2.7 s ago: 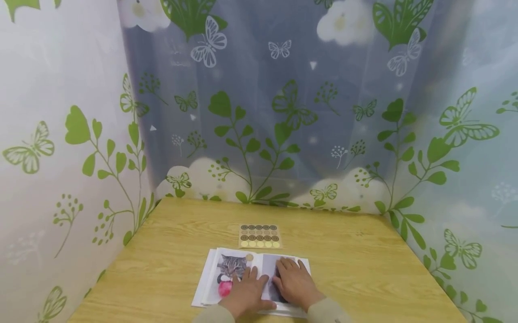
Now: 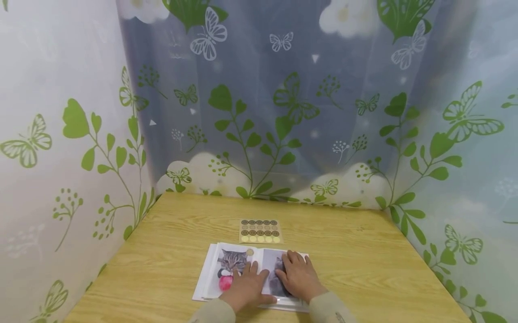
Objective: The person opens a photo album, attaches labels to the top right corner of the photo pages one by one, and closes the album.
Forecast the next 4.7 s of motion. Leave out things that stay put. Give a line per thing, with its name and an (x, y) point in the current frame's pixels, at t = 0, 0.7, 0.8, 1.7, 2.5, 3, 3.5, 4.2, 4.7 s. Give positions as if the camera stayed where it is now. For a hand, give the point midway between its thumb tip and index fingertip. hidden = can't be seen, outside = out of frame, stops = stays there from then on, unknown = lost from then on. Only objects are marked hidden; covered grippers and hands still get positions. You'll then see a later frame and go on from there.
left hand: (271, 278) (272, 278) (271, 277) (268, 282) (271, 282) (240, 266) (217, 260) stops
right hand: (279, 257) (287, 260) (287, 260) (298, 262) (301, 264) (303, 265) (297, 265) (293, 266) (292, 267)

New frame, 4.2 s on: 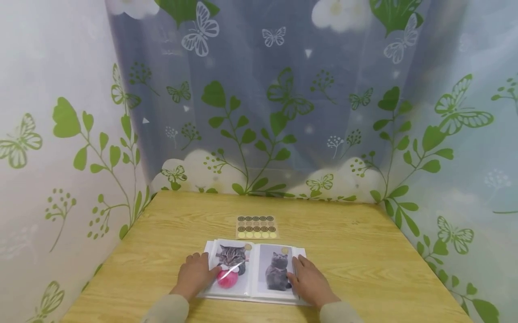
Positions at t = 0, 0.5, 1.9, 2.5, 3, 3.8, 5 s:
white photo album with cat pictures: (254, 272) (254, 272) (254, 271) (254, 271) (251, 268) (261, 270) (274, 270)
left hand: (215, 258) (215, 259) (212, 254) (211, 254) (219, 241) (243, 229) (275, 254)
right hand: (289, 260) (288, 262) (288, 262) (288, 262) (284, 261) (285, 261) (322, 253)

